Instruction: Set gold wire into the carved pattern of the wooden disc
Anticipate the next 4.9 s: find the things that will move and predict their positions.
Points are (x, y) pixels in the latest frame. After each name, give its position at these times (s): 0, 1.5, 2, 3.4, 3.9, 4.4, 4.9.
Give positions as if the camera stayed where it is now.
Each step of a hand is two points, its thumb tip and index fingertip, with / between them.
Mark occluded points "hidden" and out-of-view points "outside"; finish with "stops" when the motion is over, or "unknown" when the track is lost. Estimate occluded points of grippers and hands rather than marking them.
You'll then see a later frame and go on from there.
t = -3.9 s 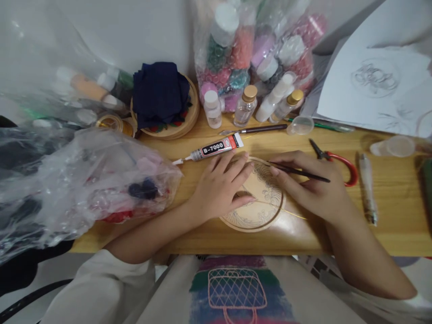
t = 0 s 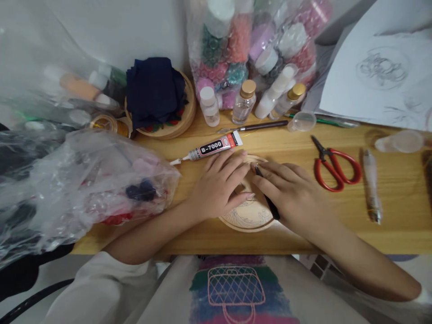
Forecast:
black tweezers: (268, 195) (270, 193) (267, 194) (259, 224) (265, 233) (297, 236) (293, 228)
left hand: (253, 194)/(249, 167) (235, 180)/(240, 172) (231, 170)/(240, 166) (231, 171)/(239, 167) (229, 170)/(238, 169) (226, 169)/(238, 168) (234, 207)/(241, 196)
right hand: (260, 186)/(250, 174) (266, 185)/(253, 173) (261, 188)/(249, 176) (249, 211)/(240, 209) (257, 226)/(242, 214) (283, 224)/(274, 219) (280, 215)/(275, 211)

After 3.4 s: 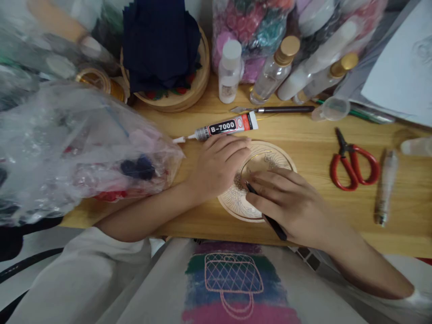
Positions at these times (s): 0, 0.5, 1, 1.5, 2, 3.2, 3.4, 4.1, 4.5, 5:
black tweezers: (267, 216) (270, 224) (303, 230) (300, 222) (297, 208) (317, 206) (319, 195) (304, 185) (303, 184) (310, 190)
left hand: (244, 156)/(251, 154) (240, 155)/(249, 157) (236, 154)/(248, 156) (241, 197)/(249, 185) (242, 209)/(244, 183) (246, 221)/(249, 193) (248, 222)/(247, 192) (249, 222)/(247, 191) (236, 208)/(236, 178) (210, 137)/(214, 129)
right hand: (259, 202)/(247, 198) (263, 218)/(247, 204) (289, 218)/(282, 212) (288, 209)/(285, 204) (286, 201)/(284, 189) (313, 198)/(304, 188) (322, 192)/(307, 183) (317, 184)/(306, 173) (315, 184)/(304, 175) (325, 192)/(309, 175)

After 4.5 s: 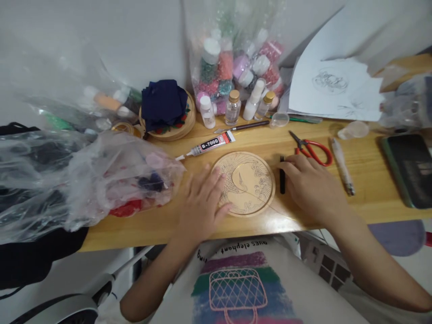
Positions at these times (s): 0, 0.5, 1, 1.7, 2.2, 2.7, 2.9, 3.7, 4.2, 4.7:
black tweezers: (282, 176) (281, 188) stops
B-7000 glue tube: (212, 143) (215, 143) (263, 158) (311, 166) (334, 132) (296, 150) (295, 151) (284, 173) (281, 175) (280, 175)
small white glue cap: (180, 157) hidden hidden (240, 180) (220, 151) (214, 149) stops
left hand: (230, 199)/(226, 176) (203, 152)/(205, 147) (242, 171)/(243, 154) (243, 180)/(247, 177) (224, 151)/(220, 153) (213, 149)/(213, 151) (213, 153)/(212, 147) (242, 208)/(240, 191) stops
right hand: (289, 173)/(281, 169) (289, 172)/(278, 164) (267, 185)/(261, 173) (342, 129)/(310, 159) (371, 90)/(326, 127) (301, 128)/(290, 143) (299, 131)/(291, 143) (278, 157)/(278, 166) (273, 161)/(271, 169) (271, 161)/(269, 170)

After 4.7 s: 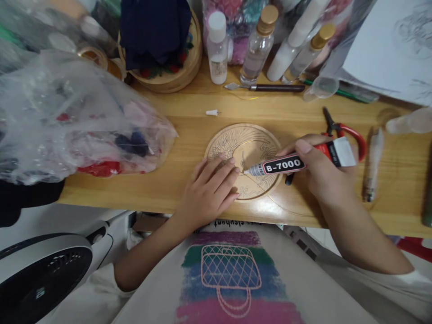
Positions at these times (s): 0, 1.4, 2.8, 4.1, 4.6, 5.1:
right hand: (291, 142)/(283, 153) (291, 142)/(287, 154) (294, 141)/(291, 152) stops

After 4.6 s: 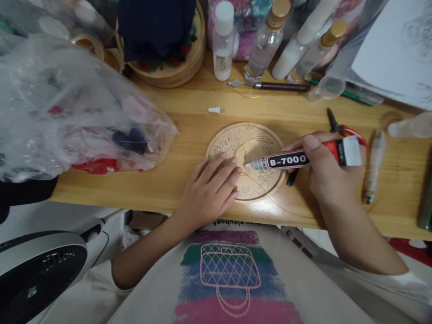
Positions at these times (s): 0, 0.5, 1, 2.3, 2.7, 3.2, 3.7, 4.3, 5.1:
B-7000 glue tube: (299, 158) (300, 159) (298, 157) (298, 155) (300, 155) (301, 152) (302, 148) (300, 154) (302, 149)
right hand: (301, 138)/(293, 150) (301, 138)/(294, 152) (301, 136)/(288, 147) (304, 135)/(289, 145) (304, 134)/(290, 143) (308, 130)/(295, 143) (313, 127)/(294, 140) (305, 134)/(297, 146) (310, 127)/(297, 139)

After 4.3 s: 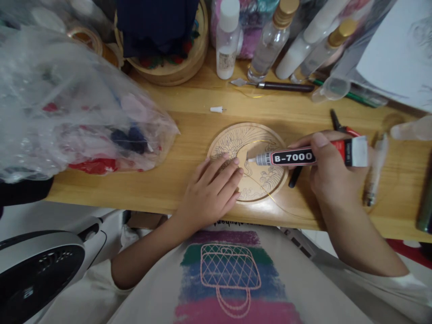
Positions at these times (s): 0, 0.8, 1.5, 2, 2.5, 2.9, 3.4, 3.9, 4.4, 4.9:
B-7000 glue tube: (304, 156) (307, 151) (305, 150) (323, 142) (367, 133) (361, 134) (360, 134) (346, 136) stops
small white glue cap: (217, 109) (217, 109) (217, 109) (217, 109) (218, 110) (225, 109) (282, 140) (286, 142) (288, 143) (283, 144)
left hand: (236, 189)/(242, 173) (237, 189)/(241, 172) (237, 190)/(242, 172) (235, 190)/(242, 172) (217, 110)/(219, 111) (227, 110)/(224, 117) (306, 146)/(273, 141) (307, 147)/(271, 142) (307, 148)/(273, 143) (296, 148)/(272, 144)
right hand: (309, 135)/(300, 148) (315, 129)/(301, 141) (317, 126)/(297, 142) (350, 110)/(319, 134) (394, 91)/(365, 124) (394, 95)/(361, 124) (397, 104)/(359, 125) (373, 106)/(344, 126) (375, 105)/(342, 126) (377, 103)/(345, 125)

